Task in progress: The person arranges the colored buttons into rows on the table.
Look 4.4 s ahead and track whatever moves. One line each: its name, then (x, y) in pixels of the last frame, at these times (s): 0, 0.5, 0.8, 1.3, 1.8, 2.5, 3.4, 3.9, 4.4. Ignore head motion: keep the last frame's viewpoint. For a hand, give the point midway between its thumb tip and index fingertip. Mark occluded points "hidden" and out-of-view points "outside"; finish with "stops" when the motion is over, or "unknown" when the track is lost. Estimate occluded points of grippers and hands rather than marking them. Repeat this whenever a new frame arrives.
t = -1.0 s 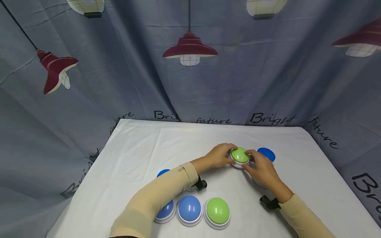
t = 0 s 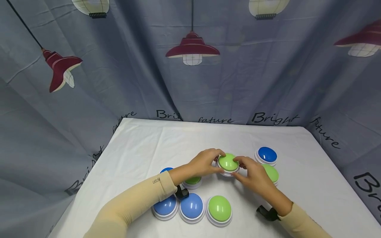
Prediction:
green button with white base: (229, 164) (222, 170) (219, 173) (218, 177) (217, 177) (217, 177) (220, 180) stops
left hand: (230, 164) (224, 170) (221, 175) (220, 178) (219, 178) (219, 179) (231, 166) (248, 163) (256, 161)
right hand: (238, 168) (233, 173) (229, 178) (227, 181) (226, 182) (227, 182) (241, 172) (263, 164) (279, 163)

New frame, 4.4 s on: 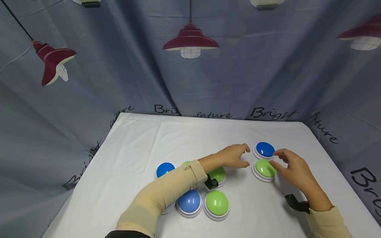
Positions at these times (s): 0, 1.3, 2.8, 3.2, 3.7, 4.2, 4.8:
green button with white base: (265, 170) (265, 170) (260, 170) (255, 172) (251, 179) (249, 186) (247, 194)
left hand: (254, 157) (264, 168) (260, 168) (255, 170) (251, 177) (249, 184) (247, 192)
right hand: (277, 159) (276, 173) (270, 172) (265, 175) (262, 181) (258, 188) (256, 195)

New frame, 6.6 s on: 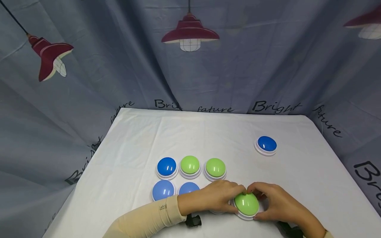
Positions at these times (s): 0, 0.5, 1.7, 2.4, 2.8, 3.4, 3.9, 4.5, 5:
left hand: (247, 204) (247, 204) (245, 202) (247, 190) (252, 168) (258, 149) (260, 145) (264, 145) (263, 145)
right hand: (254, 206) (253, 206) (256, 206) (265, 187) (269, 172) (276, 153) (277, 148) stops

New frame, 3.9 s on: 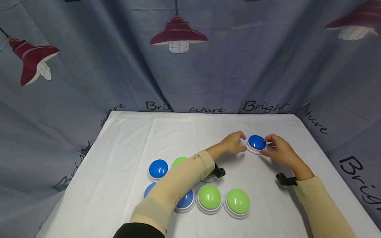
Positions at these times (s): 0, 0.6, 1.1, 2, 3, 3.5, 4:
dark blue button with white base: (257, 144) (257, 144) (255, 145) (244, 154) (235, 168) (233, 172) (231, 174)
left hand: (250, 144) (255, 144) (254, 144) (241, 149) (232, 162) (230, 166) (229, 170)
right hand: (267, 146) (266, 146) (264, 148) (254, 157) (246, 172) (244, 176) (242, 178)

